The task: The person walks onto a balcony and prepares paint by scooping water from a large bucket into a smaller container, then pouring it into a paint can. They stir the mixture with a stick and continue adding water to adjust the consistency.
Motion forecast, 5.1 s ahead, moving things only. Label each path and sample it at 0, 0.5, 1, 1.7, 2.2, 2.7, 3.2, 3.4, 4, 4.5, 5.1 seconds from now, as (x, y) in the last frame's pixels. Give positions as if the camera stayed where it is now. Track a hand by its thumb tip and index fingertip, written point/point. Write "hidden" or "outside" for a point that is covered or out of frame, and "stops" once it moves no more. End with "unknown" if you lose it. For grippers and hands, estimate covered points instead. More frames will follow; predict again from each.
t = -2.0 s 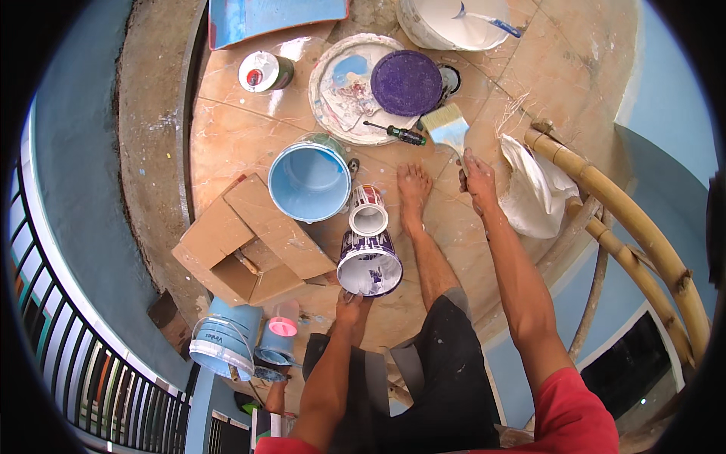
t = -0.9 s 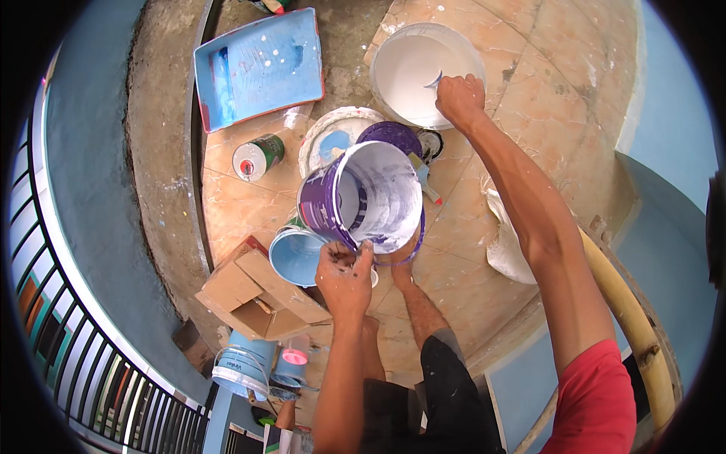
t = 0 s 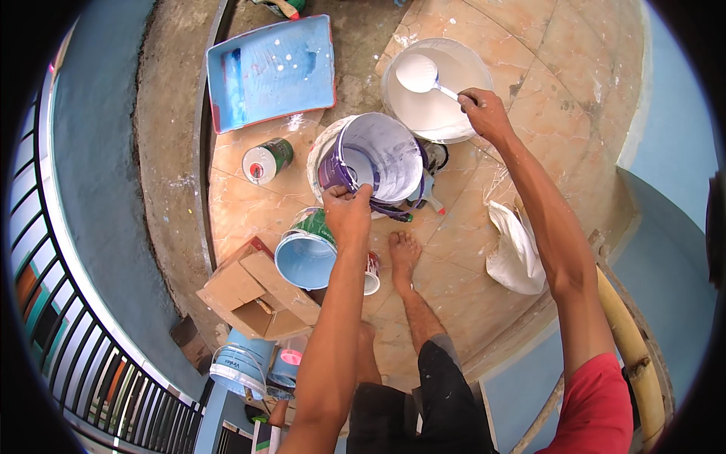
small purple paint bucket: (372, 159) (370, 162) (331, 167) (326, 178) stops
white plastic paint bucket: (437, 91) (437, 91) (437, 90) (470, 137) (464, 217) (423, 231) (401, 229) (390, 233) (380, 240) (374, 244) (371, 247)
blue-handled ladle: (438, 86) (456, 101) (472, 227) stops
left hand: (366, 184)/(345, 186) (353, 186)/(335, 189) (321, 205)/(312, 204) (360, 247)/(360, 243) (393, 222)/(409, 210) (383, 233)/(398, 219) (381, 230)/(398, 218) (377, 234)/(394, 223) (367, 240)/(386, 228) stops
right hand: (461, 98)/(459, 98) (476, 106)/(483, 93) (480, 109)/(475, 96) (531, 171)/(521, 154) (534, 259)/(526, 236) (489, 272)/(490, 256) (457, 265)/(471, 254) (453, 261)/(471, 251) (439, 263)/(458, 252) (436, 263)/(460, 253) (432, 265)/(458, 259)

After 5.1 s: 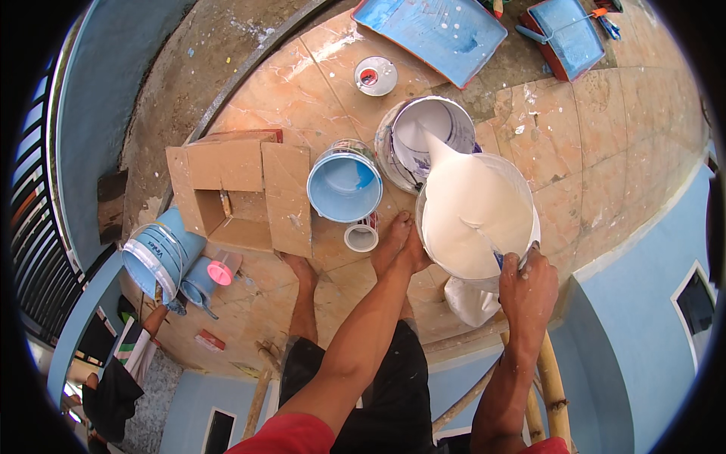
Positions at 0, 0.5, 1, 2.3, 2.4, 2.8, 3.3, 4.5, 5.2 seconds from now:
small purple paint bucket: (431, 134) (431, 134) (431, 134) (426, 154) (422, 174) (374, 274) (259, 341) (200, 384) (177, 352)
wide paintbrush: (458, 193) (458, 193) (458, 193) (458, 193) (458, 193) (474, 200) (407, 301) (182, 390) (154, 360)
white plastic paint bucket: (478, 218) (479, 218) (485, 220) (532, 162) stops
left hand: (440, 210)/(444, 209) (459, 220)/(446, 211) (407, 186)/(419, 188) (401, 188)/(388, 174) (392, 209)/(377, 193) (355, 315)/(341, 290) (279, 362)/(271, 338) (223, 393)/(223, 390) (192, 362)/(193, 361)
right hand: (514, 256)/(525, 262) (517, 261)/(522, 263) (525, 264)/(520, 252) (529, 208)/(524, 207) (490, 222)/(496, 224) (468, 206)/(480, 207) (428, 298)/(445, 279) (224, 382)/(233, 380) (177, 361)/(181, 364)

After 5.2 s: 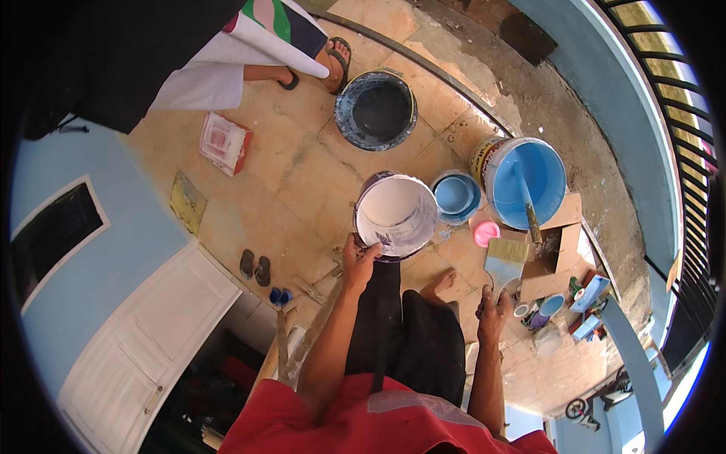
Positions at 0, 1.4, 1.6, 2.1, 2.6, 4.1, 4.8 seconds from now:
small purple paint bucket: (396, 217) (383, 187) (387, 191) (395, 189) (396, 186) (400, 154) (400, 156)
wide paintbrush: (503, 270) (426, 223) (425, 212) (413, 213) (404, 222) (410, 188) (411, 187)
black bucket with yellow handle: (375, 110) (375, 110) (375, 110) (375, 110) (376, 109) (374, 124) (377, 132)
left hand: (379, 244)/(370, 238) (363, 186)/(363, 179) (369, 188)/(372, 180) (327, 115)/(340, 106) (346, 87)/(355, 83) (344, 86)/(355, 75) (348, 93)/(361, 78)
right hand: (487, 287)/(491, 298) (405, 242)/(407, 246) (406, 229)/(409, 234) (399, 216)/(406, 221) (390, 213)/(402, 216) (393, 177)/(403, 177) (393, 175)/(400, 175)

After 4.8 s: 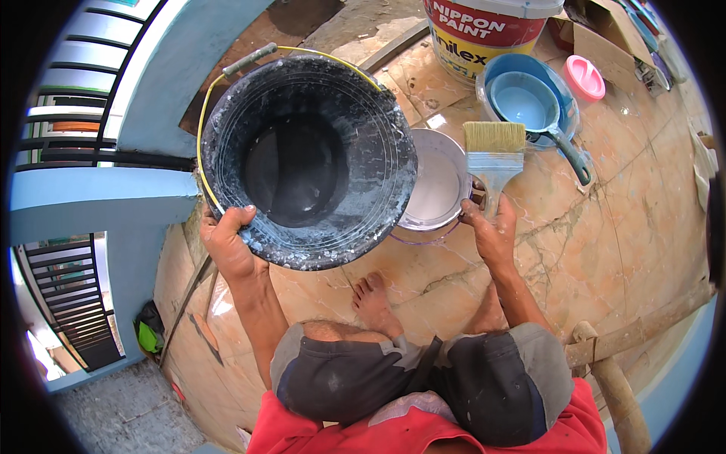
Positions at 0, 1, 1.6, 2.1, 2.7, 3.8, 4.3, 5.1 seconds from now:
wide paintbrush: (495, 163) (519, 197) (538, 215) stops
black bucket with yellow handle: (307, 162) (309, 160) (320, 155) (317, 154) (299, 170) (303, 200) stops
blue water dipper: (524, 103) (524, 103) (524, 103) (524, 103) (522, 101) (513, 72) (491, 92) (487, 94)
left hand: (244, 210)/(232, 178) (243, 206)/(230, 175) (241, 205)/(223, 171) (242, 204)/(231, 175) (240, 219)/(244, 198) (283, 243)/(283, 234) stops
right hand: (466, 201)/(471, 189) (511, 225)/(520, 223) (535, 238)/(545, 238) (540, 232)/(552, 233) (575, 152)/(588, 150) (568, 139)/(574, 160) (546, 164)/(564, 180) (543, 171)/(560, 180)

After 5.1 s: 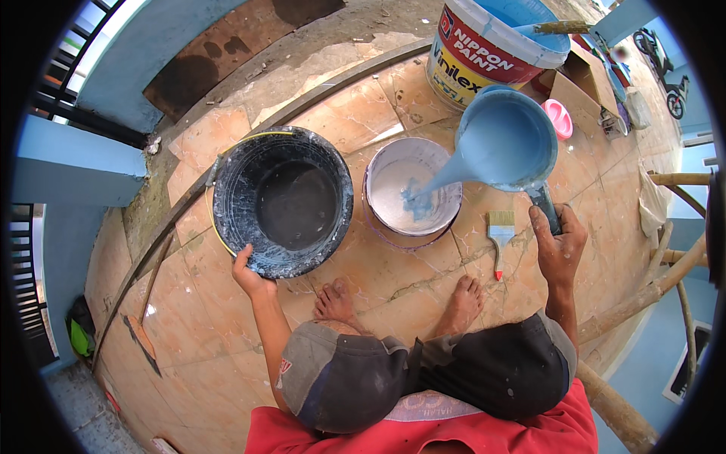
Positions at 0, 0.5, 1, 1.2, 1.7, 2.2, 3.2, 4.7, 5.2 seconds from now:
black bucket with yellow handle: (281, 202) (280, 203) (274, 202) (271, 200) (265, 203) (270, 204) (283, 202) stops
blue water dipper: (507, 140) (507, 138) (518, 122) (525, 121) (524, 135) (524, 147) (521, 138) stops
paint-coated bamboo stick: (551, 28) (551, 28) (551, 28) (551, 28) (551, 28) (551, 28) outside (553, 197) (486, 176)
right hand: (536, 209)/(544, 217) (536, 206)/(544, 217) (543, 184)/(541, 199) (542, 172)/(538, 193) (540, 174)/(530, 197) (541, 184)/(533, 207) outside (679, 231)/(670, 224) (497, 182)/(514, 165)

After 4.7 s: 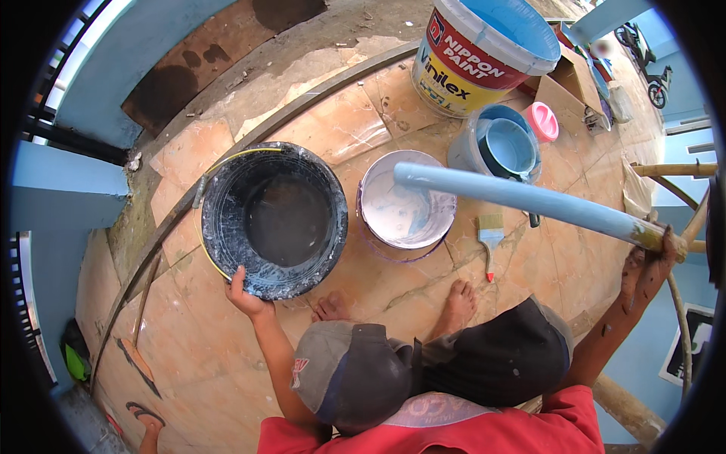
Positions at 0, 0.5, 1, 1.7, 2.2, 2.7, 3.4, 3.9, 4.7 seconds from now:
black bucket with yellow handle: (273, 220) (273, 220) (273, 221) (274, 221) (271, 220) (270, 220) (270, 220) (262, 220) (295, 238)
paint-coated bamboo stick: (539, 201) (480, 193) (480, 190) (476, 201) (481, 194) (484, 201) (486, 222) (493, 237) (377, 183)
left hand: (240, 269)/(234, 254) (239, 270)/(234, 254) (239, 270)/(234, 254) (238, 270)/(233, 254) (237, 269)/(232, 253) (236, 269)/(233, 254) (236, 269)/(231, 253) (232, 266)/(229, 259) (424, 217)/(416, 184)
right hand: (664, 228)/(655, 221) (491, 199)/(507, 181) (477, 200)/(495, 179) (470, 213)/(492, 189) (477, 202)/(499, 184) (473, 214)/(495, 196) (478, 228)/(502, 205) (491, 246)/(513, 230) (515, 188)/(534, 164)

